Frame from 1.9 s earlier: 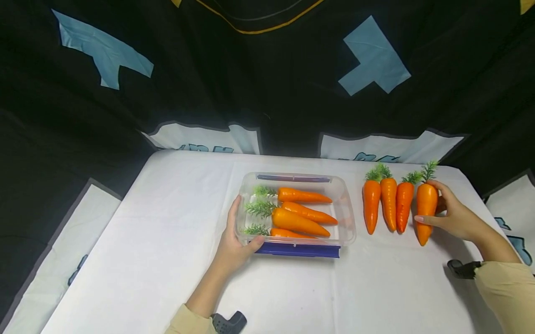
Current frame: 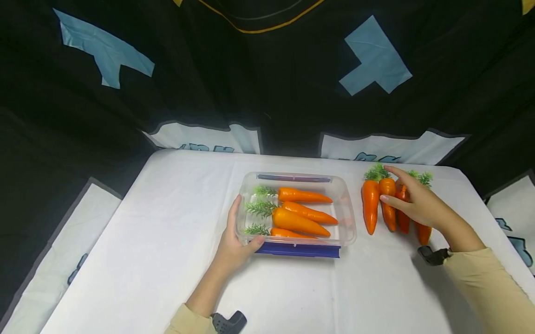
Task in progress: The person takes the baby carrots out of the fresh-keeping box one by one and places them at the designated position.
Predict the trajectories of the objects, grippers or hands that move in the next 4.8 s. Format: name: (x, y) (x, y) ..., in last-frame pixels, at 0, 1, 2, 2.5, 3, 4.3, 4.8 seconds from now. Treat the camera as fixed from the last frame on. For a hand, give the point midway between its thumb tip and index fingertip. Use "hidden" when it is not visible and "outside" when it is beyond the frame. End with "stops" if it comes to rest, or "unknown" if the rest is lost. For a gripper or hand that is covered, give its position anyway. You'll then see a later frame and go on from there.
light orange toy carrot: (297, 223) (297, 223) (294, 222) (295, 223) (296, 224) (311, 206) (324, 186)
right hand: (374, 182) (291, 212) (278, 224) (280, 226) (281, 228) (292, 203) (308, 183)

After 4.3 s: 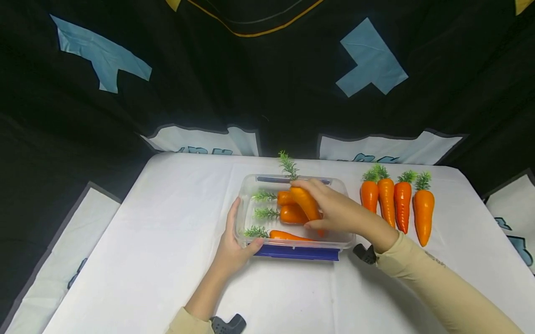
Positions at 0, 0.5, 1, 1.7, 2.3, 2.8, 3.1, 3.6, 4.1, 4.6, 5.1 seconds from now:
light orange toy carrot: (309, 208) (322, 187) (361, 192) (381, 234) (378, 252) (377, 260) (376, 260) (375, 261) stops
right hand: (290, 204) (306, 184) (349, 186) (365, 226) (363, 243) (360, 246) (359, 246) (358, 245) (360, 227) (336, 196) (304, 202)

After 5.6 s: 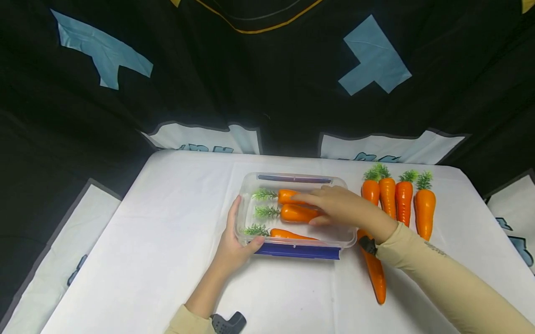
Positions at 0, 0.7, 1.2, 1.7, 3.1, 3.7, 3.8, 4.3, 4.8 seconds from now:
dark orange toy carrot: (303, 214) (301, 216) (302, 221) (307, 222) (318, 188) (377, 204) (385, 212) (400, 234) (396, 242)
right hand: (291, 213) (287, 219) (289, 224) (291, 224) (301, 188) (363, 200) (371, 208) (385, 229) (382, 234)

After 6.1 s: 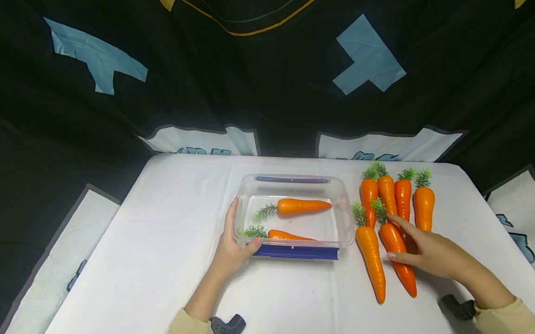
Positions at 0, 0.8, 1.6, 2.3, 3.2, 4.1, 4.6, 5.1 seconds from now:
orange toy carrot: (300, 206) (300, 206) (292, 207) (302, 222) (306, 220) (308, 187) (348, 186) (404, 214)
right hand: (379, 235) (306, 199) (284, 215) (288, 224) (290, 223) (293, 188) (337, 187) (388, 213)

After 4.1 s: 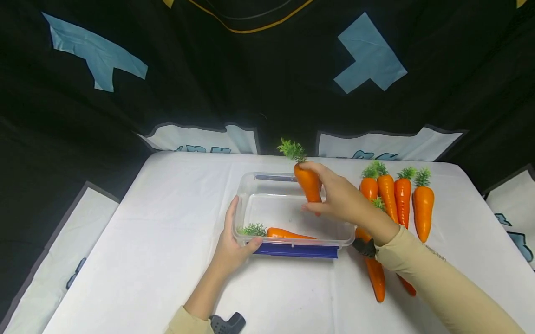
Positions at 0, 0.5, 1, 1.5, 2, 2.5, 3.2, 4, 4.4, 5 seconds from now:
orange toy carrot: (310, 186) (352, 185) (407, 212) (425, 237) (422, 247) (424, 257) (409, 237) stops
right hand: (294, 186) (337, 186) (389, 212) (409, 231) (403, 234) (399, 242) (391, 220) (300, 205) (277, 222) (273, 229)

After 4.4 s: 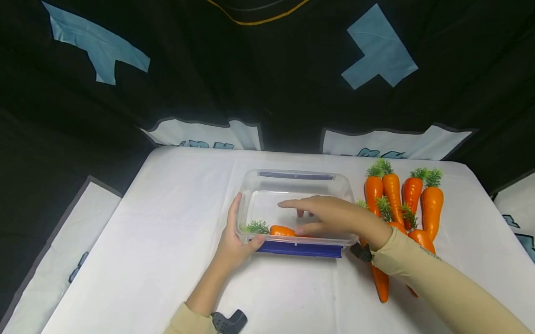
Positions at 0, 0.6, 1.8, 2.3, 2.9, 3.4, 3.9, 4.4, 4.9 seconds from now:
orange toy carrot: (288, 232) (288, 232) (300, 226) (298, 226) (296, 228) (301, 225) (309, 215) (311, 216) (316, 200)
right hand: (280, 220) (277, 227) (283, 225) (280, 227) (277, 230) (285, 224) (293, 216) (293, 215) (297, 196)

